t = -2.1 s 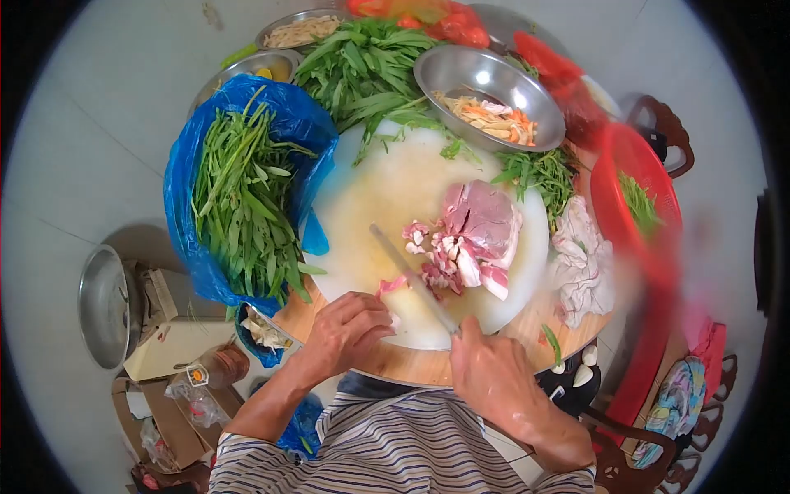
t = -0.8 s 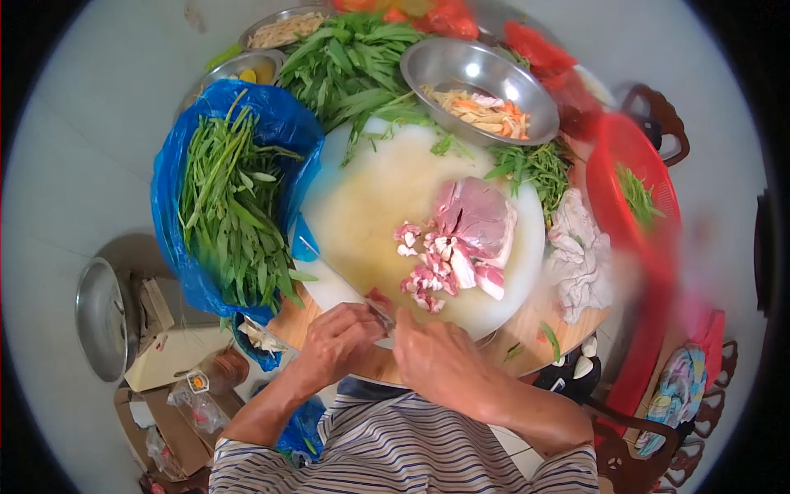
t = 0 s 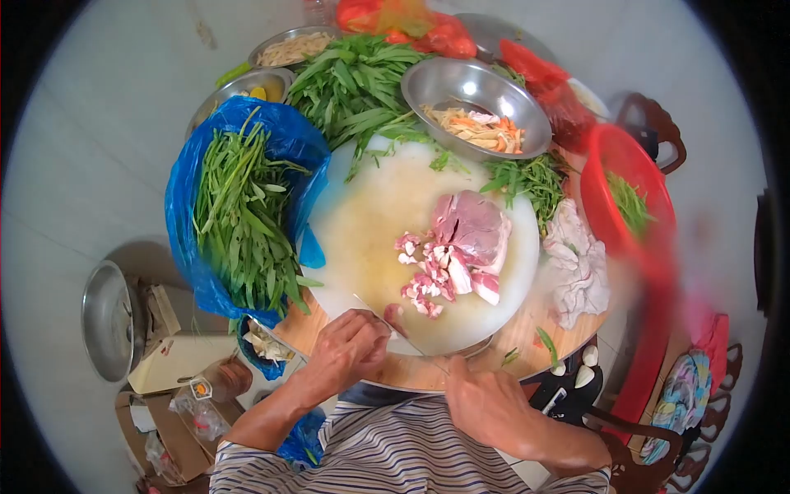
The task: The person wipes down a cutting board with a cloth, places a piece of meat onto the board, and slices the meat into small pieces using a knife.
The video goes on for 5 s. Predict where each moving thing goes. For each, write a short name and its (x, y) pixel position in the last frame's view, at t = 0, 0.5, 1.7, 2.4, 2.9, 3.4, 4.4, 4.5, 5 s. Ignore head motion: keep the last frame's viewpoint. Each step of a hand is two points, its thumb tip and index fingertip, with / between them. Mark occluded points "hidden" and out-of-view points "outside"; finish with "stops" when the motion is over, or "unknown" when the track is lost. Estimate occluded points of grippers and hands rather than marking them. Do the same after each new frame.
steel kitchen knife: (401, 336) (427, 287) (439, 275) (430, 283) (436, 294) (425, 294) (424, 290) (424, 290) (418, 296)
small fatty pork piece: hidden hidden (413, 298) (413, 297) (413, 304) (403, 297) (401, 310) stops
left hand: (380, 343)/(386, 331) (377, 341)/(382, 332) (401, 310)/(414, 302) (387, 284)/(391, 267) (393, 305)/(406, 291) (397, 318)/(404, 306) (397, 324)/(407, 302) (399, 323)/(404, 305) (391, 319)/(402, 308)
right hand: (454, 388)/(460, 377) (467, 342)/(470, 333) (471, 328)/(483, 326) (466, 332)/(479, 327) (472, 346)/(486, 345) (461, 343)/(476, 344) (458, 340)/(471, 342) (457, 342)/(471, 342) (454, 346)/(468, 348)

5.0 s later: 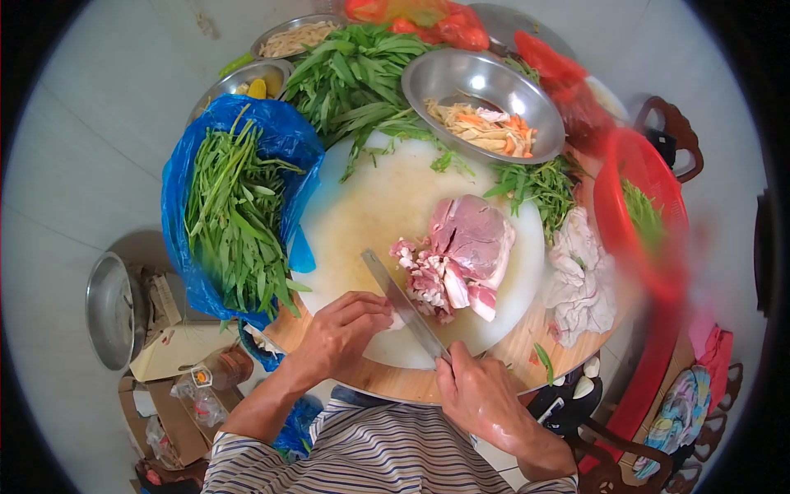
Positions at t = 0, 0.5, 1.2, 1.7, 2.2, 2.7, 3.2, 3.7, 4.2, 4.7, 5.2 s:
steel kitchen knife: (407, 310) (404, 312) (369, 299) (370, 300) (388, 315) (383, 310) (409, 327) (400, 335) (385, 322) (406, 299) (421, 322)
small fatty pork piece: (394, 320) (394, 319) hidden hidden (394, 327) (393, 327) (391, 326) (387, 329) (383, 325) (377, 305) (388, 315)
left hand: (379, 331)/(389, 322) (376, 343)/(396, 330) (373, 337)/(396, 325) (378, 335)/(393, 328) (373, 340)/(391, 330) (368, 344)/(390, 330) (372, 338)/(383, 326) (367, 343)/(381, 329) (366, 342)/(384, 326) (363, 321)/(367, 313) (377, 316)/(378, 301)
right hand: (441, 364)/(456, 367) (436, 369)/(451, 368) (426, 358)/(429, 351) (428, 363)/(431, 352) (437, 376)/(447, 373) (432, 374)/(439, 363) (453, 387)/(464, 379) (446, 390)/(457, 384) (440, 378)/(446, 371) (442, 356)/(456, 357) (456, 376)/(472, 375)

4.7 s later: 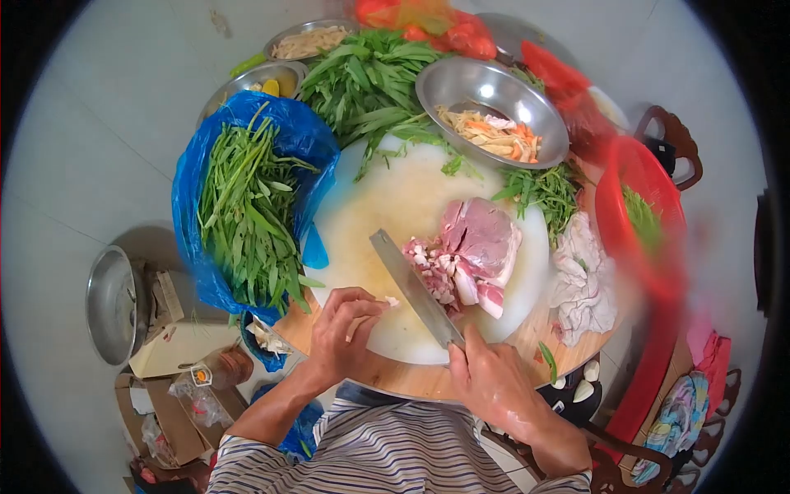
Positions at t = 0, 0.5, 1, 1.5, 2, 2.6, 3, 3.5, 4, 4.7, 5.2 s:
steel kitchen knife: (420, 294) (434, 317) (429, 341) (433, 349) (431, 320) (451, 292) (455, 296) (452, 304) (447, 317) (437, 300) (433, 305)
pork strip with white fat edge: (465, 284) (465, 284) (465, 284) (447, 278) (419, 270) (402, 313) (403, 301) (403, 312) (407, 316) (410, 303) (415, 301)
left hand: (376, 317)/(381, 308) (390, 312)/(391, 297) (451, 275)/(465, 255) (474, 297)/(485, 280) (399, 275)/(405, 234) (393, 325)/(401, 301) (408, 304)/(394, 281) (393, 302)/(393, 277) (402, 313)/(404, 288) (398, 326)/(404, 313) (393, 330)/(422, 313)
right hand: (454, 349)/(468, 350) (467, 370)/(482, 369) (476, 389)/(480, 376) (466, 381)/(474, 374) (459, 357)/(466, 348) (485, 340)/(496, 340) (485, 348)/(497, 350) (481, 356)/(496, 359) (478, 365)/(491, 365) (469, 350)/(485, 352) (472, 357)/(484, 353)

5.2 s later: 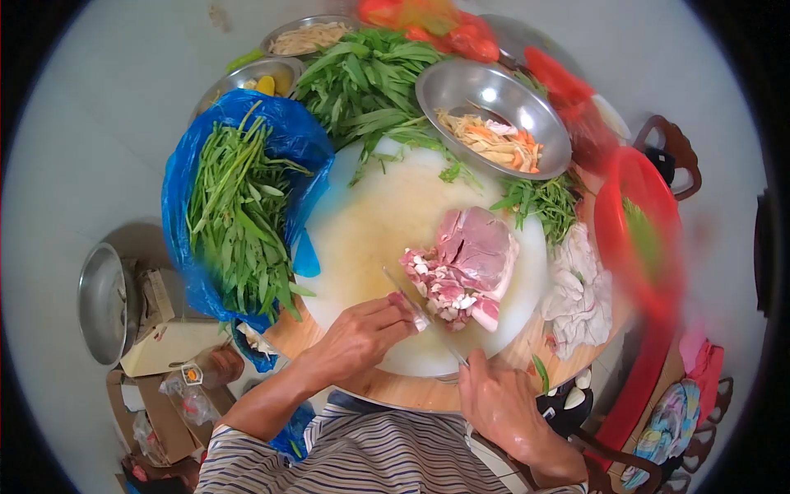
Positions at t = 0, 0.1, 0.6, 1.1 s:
steel kitchen knife: (427, 319) (432, 329) (433, 300) (415, 309)
right hand: (465, 373)/(477, 368) (472, 386)/(482, 378) (464, 355)/(470, 349) (452, 367)/(463, 360)

